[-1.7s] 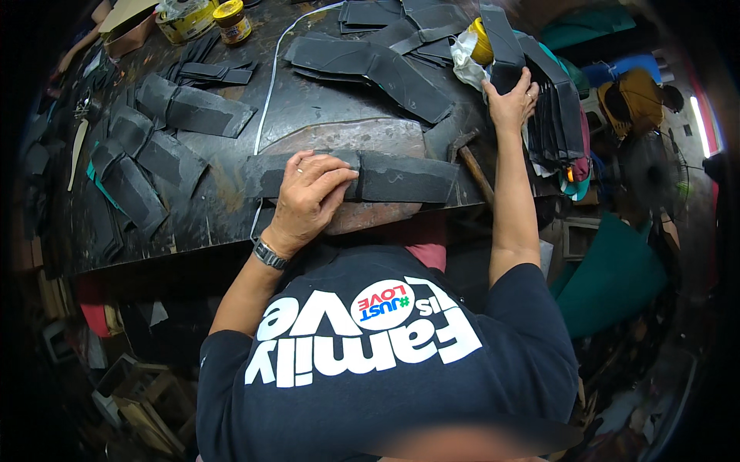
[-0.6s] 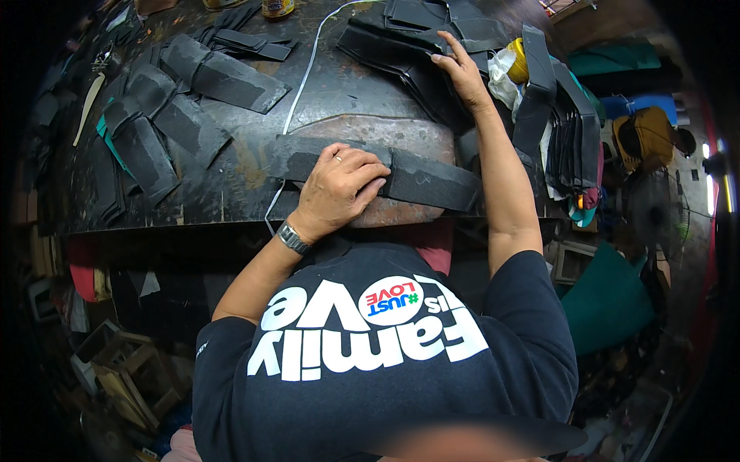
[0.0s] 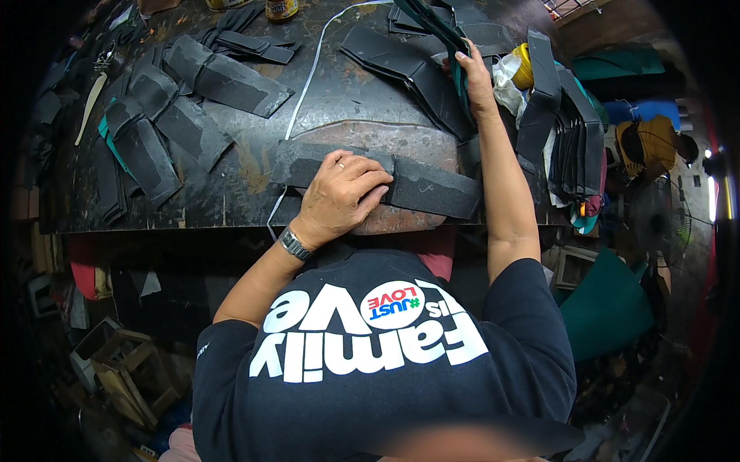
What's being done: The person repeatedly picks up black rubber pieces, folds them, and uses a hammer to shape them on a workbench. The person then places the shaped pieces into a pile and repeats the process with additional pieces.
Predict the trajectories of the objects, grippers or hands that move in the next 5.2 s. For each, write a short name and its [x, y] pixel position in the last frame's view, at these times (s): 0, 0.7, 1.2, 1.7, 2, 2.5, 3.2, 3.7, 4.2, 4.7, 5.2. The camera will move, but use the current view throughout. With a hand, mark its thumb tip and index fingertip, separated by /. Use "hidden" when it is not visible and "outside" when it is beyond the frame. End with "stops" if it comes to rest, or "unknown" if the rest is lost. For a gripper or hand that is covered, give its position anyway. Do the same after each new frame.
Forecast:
curved black rubber piece: [543, 92] [543, 92] [543, 92] [543, 92] [543, 72] [563, 92] [363, 187] [374, 231] [373, 232] [430, 125] [417, 74]
stack of black rubber pieces: [439, 29] [398, 57] [416, 51] [421, 66] stops
left hand: [381, 191]/[386, 179] [381, 191]/[385, 178] [381, 193]/[387, 176] [385, 205]/[394, 179] [390, 202]/[397, 181] [387, 193]/[393, 178] [372, 204]/[364, 149] [353, 222]/[347, 198] [338, 219]/[330, 198] [331, 182]/[332, 145] [368, 226]/[377, 179]
right hand: [458, 53]/[456, 38] [413, 90]/[426, 46] [435, 70]/[437, 41] [496, 84]/[534, 68] [518, 104]/[560, 93] [560, 100]/[574, 98] [404, 209]/[384, 209] [406, 211]/[410, 193] [407, 217]/[407, 195] [490, 166]/[494, 146] [440, 77]/[448, 60]

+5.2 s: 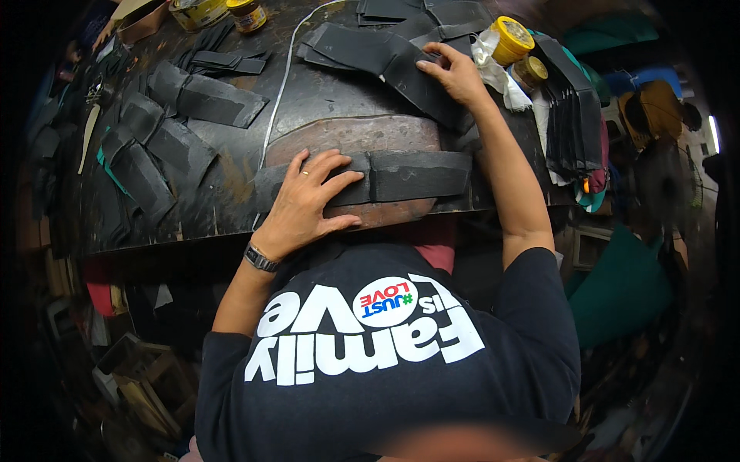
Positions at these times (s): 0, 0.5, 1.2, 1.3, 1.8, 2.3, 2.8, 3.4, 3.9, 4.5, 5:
curved black rubber piece: [391, 64] [376, 43] hidden hidden hidden hidden hidden hidden hidden hidden hidden
stack of black rubber pieces: [376, 67] [375, 57] [491, 85] [493, 84] [479, 81] stops
bundle of black pieces with green and red lining: hidden hidden [387, 64] [387, 64] [373, 50] [500, 41] [547, 93] [542, 95] [515, 101] [509, 101] [499, 102]
curved black rubber piece: hidden hidden hidden hidden hidden hidden hidden hidden hidden [526, 81] [393, 123]
left hand: [354, 222]/[357, 175] [354, 208]/[358, 169] [357, 201]/[356, 169] [359, 197]/[356, 169] [364, 191]/[357, 167] [364, 191]/[356, 167] [359, 190]/[353, 166] [357, 190]/[351, 166] [357, 191]/[351, 167] [358, 175]/[355, 157] [359, 129]/[380, 122]
right hand: [416, 63]/[424, 45] [391, 75]/[401, 26] [500, 131]/[524, 90] [496, 123]/[527, 81] [392, 75]/[402, 31] [534, 26]/[487, 12] [580, 104]/[532, 81] [556, 110]/[542, 94] [555, 106]/[565, 99] [500, 118]/[566, 92] [432, 165]/[468, 101]

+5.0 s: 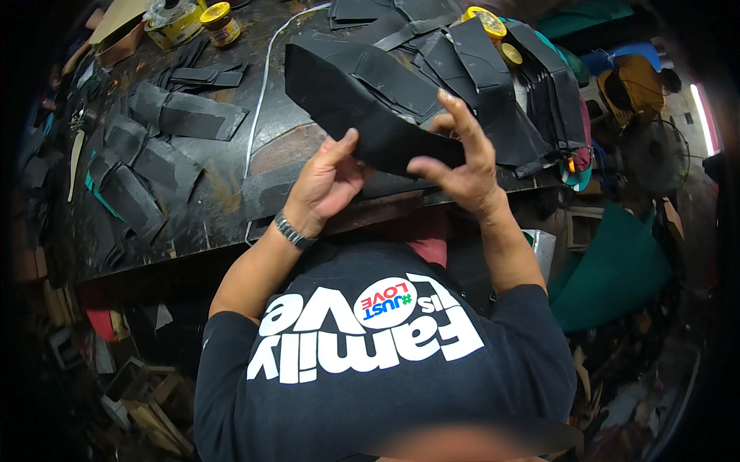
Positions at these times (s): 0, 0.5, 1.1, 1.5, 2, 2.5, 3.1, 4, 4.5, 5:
curved black rubber piece: [370, 121] [355, 149] [370, 125] [375, 98] [358, 87] [325, 53] [342, 71] stops
curved black rubber piece: hidden hidden hidden hidden hidden hidden hidden [345, 199] [328, 204] [328, 204]
black seamed strip with glued edges: [277, 191] [277, 191] [277, 191] [277, 191] [277, 191] [373, 131] [364, 144] [300, 173] stops
long thin white tape: [259, 102] [259, 102] [259, 102] [259, 102] [259, 102] [259, 102] [259, 102] [244, 121] [247, 116] [242, 94]
left hand: [339, 130]/[359, 122] [304, 143]/[328, 136] [288, 107]/[342, 91] [305, 62]/[323, 59] [322, 71]/[331, 64] [367, 83]/[352, 66] [364, 196]/[371, 149] [257, 134]/[243, 128] [239, 111]/[231, 111] [246, 100]/[242, 104]
right hand: [413, 159]/[443, 93] [470, 101]/[502, 68] [369, 167]/[382, 78] [464, 105]/[491, 65] [460, 97]/[495, 56] [357, 80]/[362, 26] [481, 3]/outside [399, 151]/[386, 115] [359, 138]/[346, 86] [348, 154]/[339, 95]

